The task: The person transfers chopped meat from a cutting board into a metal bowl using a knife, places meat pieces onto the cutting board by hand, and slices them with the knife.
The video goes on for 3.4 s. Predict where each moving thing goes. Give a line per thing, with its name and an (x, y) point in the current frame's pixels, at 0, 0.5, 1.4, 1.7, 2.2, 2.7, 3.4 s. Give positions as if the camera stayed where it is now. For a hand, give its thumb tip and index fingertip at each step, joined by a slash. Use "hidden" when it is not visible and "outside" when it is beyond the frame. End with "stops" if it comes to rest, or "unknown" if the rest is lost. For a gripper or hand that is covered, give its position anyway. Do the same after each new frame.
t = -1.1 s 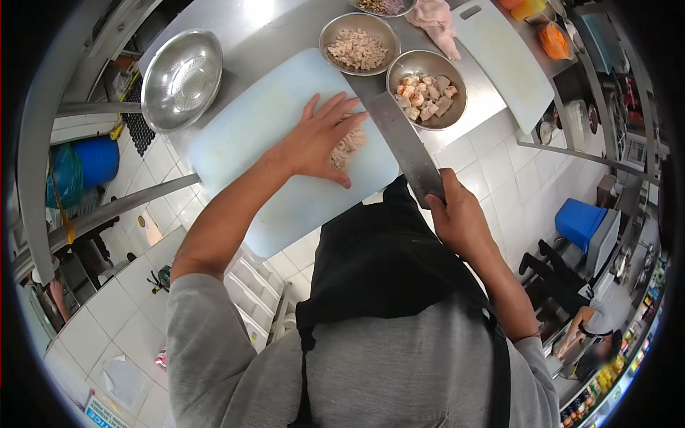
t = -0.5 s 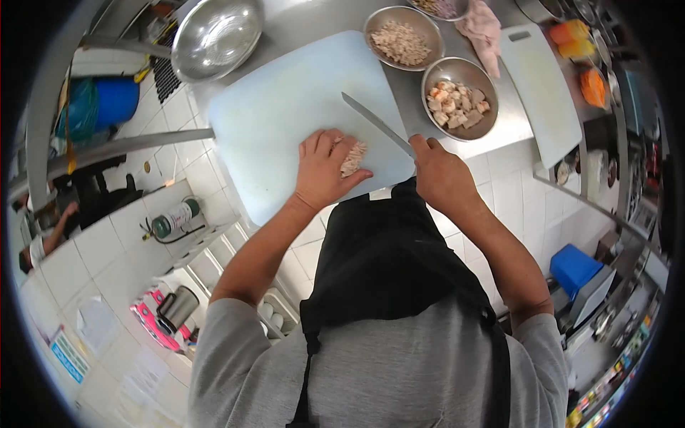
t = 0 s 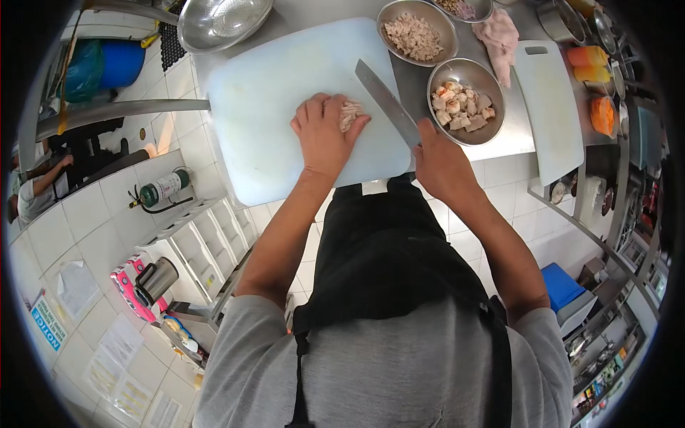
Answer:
large kitchen knife: (391, 107) (389, 107) (367, 116) (366, 115) (357, 105) (357, 111) (354, 113)
left hand: (365, 121)/(342, 97) (342, 104)/(342, 95) (347, 107)/(348, 101) (347, 109)/(347, 102) (342, 107)/(340, 97) (343, 113)/(344, 106) (341, 113)/(341, 108)
right hand: (418, 151)/(422, 131) (420, 151)/(423, 135) (392, 170)/(395, 158) (392, 167)/(393, 151) (385, 156)/(387, 141) (385, 165)/(386, 152) (381, 169)/(382, 152)

